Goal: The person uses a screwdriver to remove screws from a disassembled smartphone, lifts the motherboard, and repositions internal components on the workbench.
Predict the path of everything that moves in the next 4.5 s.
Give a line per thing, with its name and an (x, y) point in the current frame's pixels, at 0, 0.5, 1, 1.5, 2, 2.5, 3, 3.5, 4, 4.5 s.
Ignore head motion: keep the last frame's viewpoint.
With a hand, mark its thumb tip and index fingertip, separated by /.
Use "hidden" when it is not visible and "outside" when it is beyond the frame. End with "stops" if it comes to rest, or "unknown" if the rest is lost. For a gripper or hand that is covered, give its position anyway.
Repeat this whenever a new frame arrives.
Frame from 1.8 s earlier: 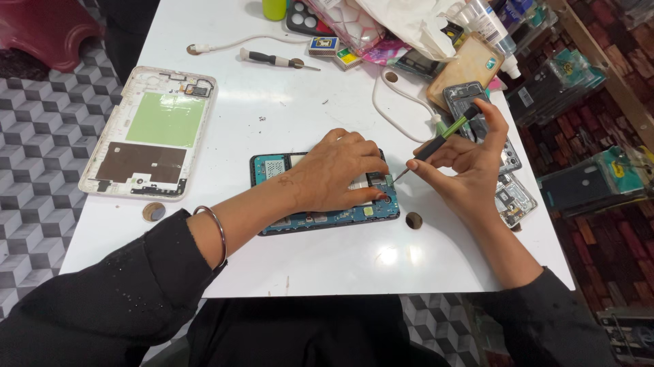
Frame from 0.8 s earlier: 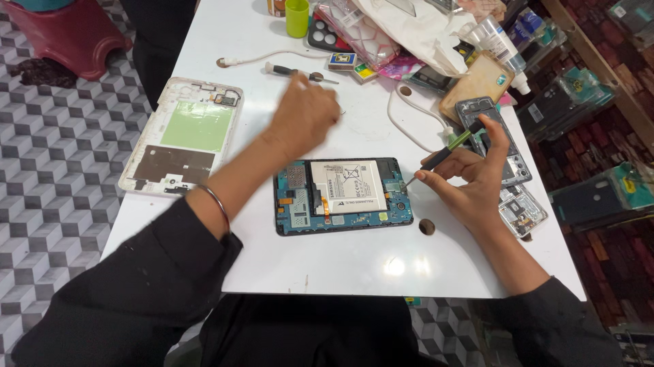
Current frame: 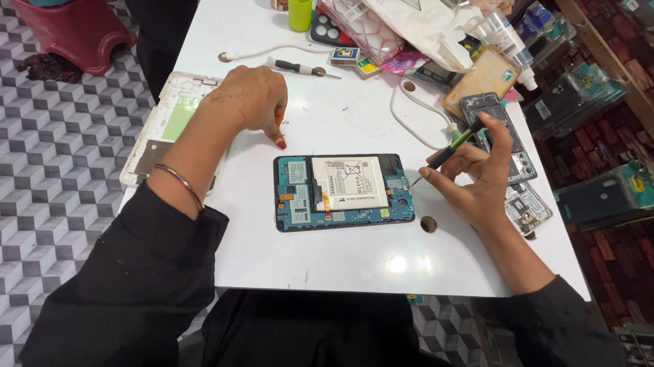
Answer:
left hand: (279, 148)/(267, 127) (349, 208)/(372, 149) (357, 235)/(389, 184) (356, 244)/(389, 190) (346, 208)/(388, 174) (328, 220)/(371, 167) (332, 222)/(377, 150) (329, 204)/(376, 150) (319, 216)/(340, 211) (319, 213)/(327, 207)
right hand: (425, 171)/(478, 118) (430, 162)/(494, 110) (431, 163)/(494, 114) (430, 167)/(487, 114) (443, 150)/(474, 122) (444, 151)/(475, 128) (446, 150)/(479, 127) (447, 149)/(480, 126) (447, 148)/(480, 125) (436, 158)/(459, 131)

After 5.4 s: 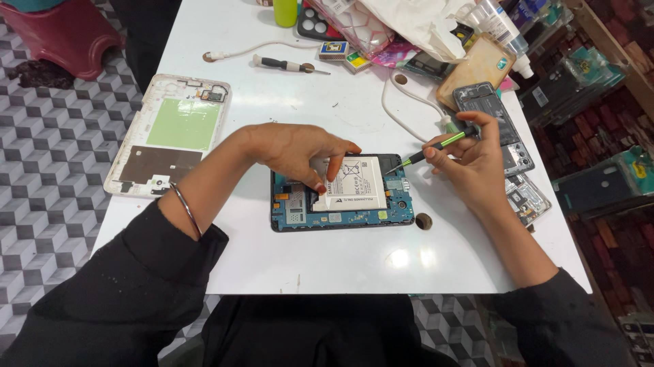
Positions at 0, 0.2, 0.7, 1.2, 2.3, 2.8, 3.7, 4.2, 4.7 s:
green and black screwdriver: (431, 150) (430, 151) (434, 158) (434, 186) (443, 217) (426, 231) (422, 159) (306, 135) (296, 142)
left hand: (320, 194)/(324, 181) (320, 187)/(323, 168) (316, 195)/(303, 180) (319, 209)/(319, 199) (363, 236)/(386, 187) (363, 238)/(385, 185) (282, 195)/(285, 171) (266, 189)/(261, 171) (264, 189)/(262, 172)
right hand: (428, 150)/(459, 118) (428, 151)/(456, 120) (428, 162)/(465, 126) (405, 191)/(413, 185) (419, 213)/(439, 208) (409, 215)/(428, 219) (407, 163)/(397, 151) (304, 129)/(331, 93) (290, 144)/(314, 94)

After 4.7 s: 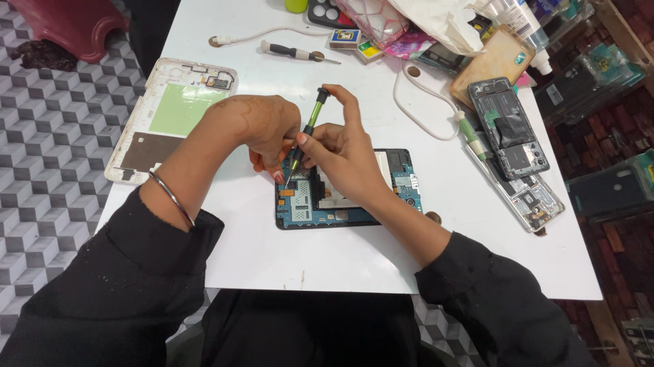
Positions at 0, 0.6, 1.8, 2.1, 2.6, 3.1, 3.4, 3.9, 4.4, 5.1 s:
green and black screwdriver: (306, 135) (305, 138) (302, 141) (307, 136) (392, 72) (438, 50) (440, 48) (434, 52) (430, 53) (428, 55)
left hand: (271, 183)/(269, 165) (275, 185)/(273, 169) (274, 184)/(272, 170) (272, 182)/(272, 168) (290, 239)/(327, 142) (299, 235)/(337, 143) (298, 232)/(331, 148) (299, 228)/(336, 141) (295, 226)/(322, 125) (295, 223)/(329, 125)
right hand: (300, 137)/(326, 86) (299, 147)/(327, 85) (296, 142)/(316, 99) (300, 136)/(325, 92) (380, 73)/(429, 30) (425, 52)/(499, 6) (429, 57)/(499, 6) (423, 57)/(485, 8) (417, 58)/(474, 12) (414, 60)/(475, 10)

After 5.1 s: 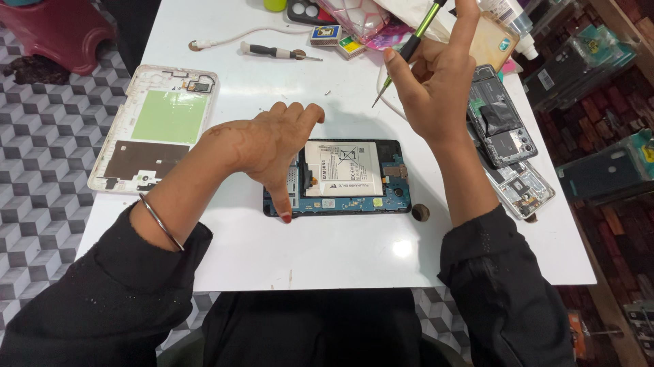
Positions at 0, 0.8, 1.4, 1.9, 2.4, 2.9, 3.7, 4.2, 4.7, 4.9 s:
green and black screwdriver: (410, 48) (414, 61) (403, 130) (404, 127) (405, 127) (405, 130) (424, 64) (444, 100) (424, 135) (424, 135)
blue motherboard: (337, 204) (338, 204) (338, 203) (337, 204) (337, 202) (340, 205) (363, 135) (368, 165) (363, 217) (360, 215)
left hand: (284, 223)/(316, 123) (283, 220)/(310, 133) (286, 222)/(313, 128) (285, 224)/(313, 129) (284, 222)/(311, 128) (284, 223)/(315, 126) (299, 162)/(299, 46) (280, 192)/(315, 74) (269, 163)/(263, 155) (267, 172)/(262, 167)
right hand: (397, 53)/outside (408, 81)/(422, 17) (375, 163)/(387, 121) (384, 151)/(389, 119) (385, 152)/(387, 114) (391, 156)/(388, 118) (405, 67)/(410, 46) (430, 88)/(404, 59) (396, 125)/(393, 141) (391, 130)/(386, 143)

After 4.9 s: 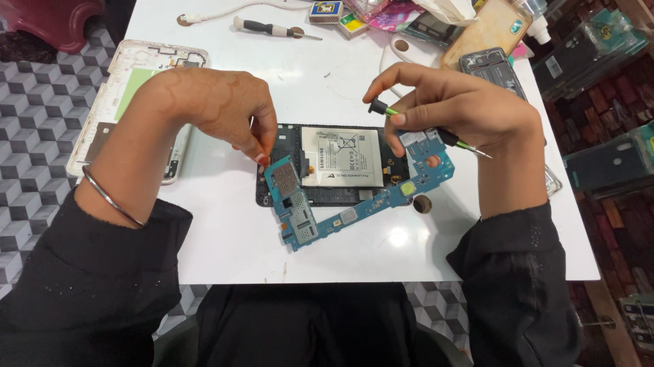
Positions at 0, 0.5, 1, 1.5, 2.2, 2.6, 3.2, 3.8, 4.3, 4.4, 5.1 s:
green and black screwdriver: (431, 127) (435, 135) (428, 132) (425, 135) (440, 149) (441, 149) (437, 144) (430, 146) stops
blue motherboard: (361, 211) (356, 200) (351, 191) (341, 189) (339, 203) (343, 207) (340, 198) stops
left hand: (263, 164)/(259, 159) (261, 173)/(259, 152) (258, 172)/(255, 163) (237, 168)/(246, 160) (252, 173)/(267, 139) (280, 213)/(313, 109) (279, 215)/(314, 119) stops
right hand: (395, 121)/(390, 135) (402, 126)/(379, 113) (399, 116)/(373, 102) (389, 118)/(372, 101) (397, 158)/(395, 119) (403, 163)/(404, 119) (399, 157)/(403, 114) (400, 151)/(404, 107) (401, 145)/(405, 107) stops

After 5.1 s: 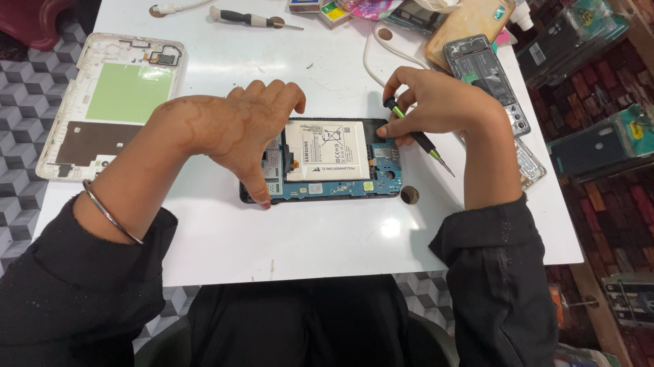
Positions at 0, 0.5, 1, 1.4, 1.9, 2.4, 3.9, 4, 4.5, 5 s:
green and black screwdriver: (417, 135) (417, 136) (417, 136) (418, 138) (427, 137) (425, 134) (395, 113) stops
blue motherboard: (327, 189) (325, 188) (324, 189) (323, 189) (379, 175) (259, 160) (378, 182) stops
left hand: (264, 210)/(297, 111) (261, 168)/(279, 94) (259, 194)/(274, 99) (261, 204)/(280, 101) (371, 204)/(368, 146) (374, 207)/(366, 187) (363, 215)/(354, 200) (364, 215)/(356, 200) (366, 215)/(341, 202) (363, 214)/(350, 194)
right hand: (386, 135)/(389, 98) (387, 135)/(389, 101) (386, 134)/(392, 98) (386, 145)/(390, 100) (391, 143)/(390, 109) (383, 144)/(385, 108) (385, 164)/(378, 123) (384, 165)/(378, 124) (382, 168)/(385, 131) (384, 169)/(386, 131)

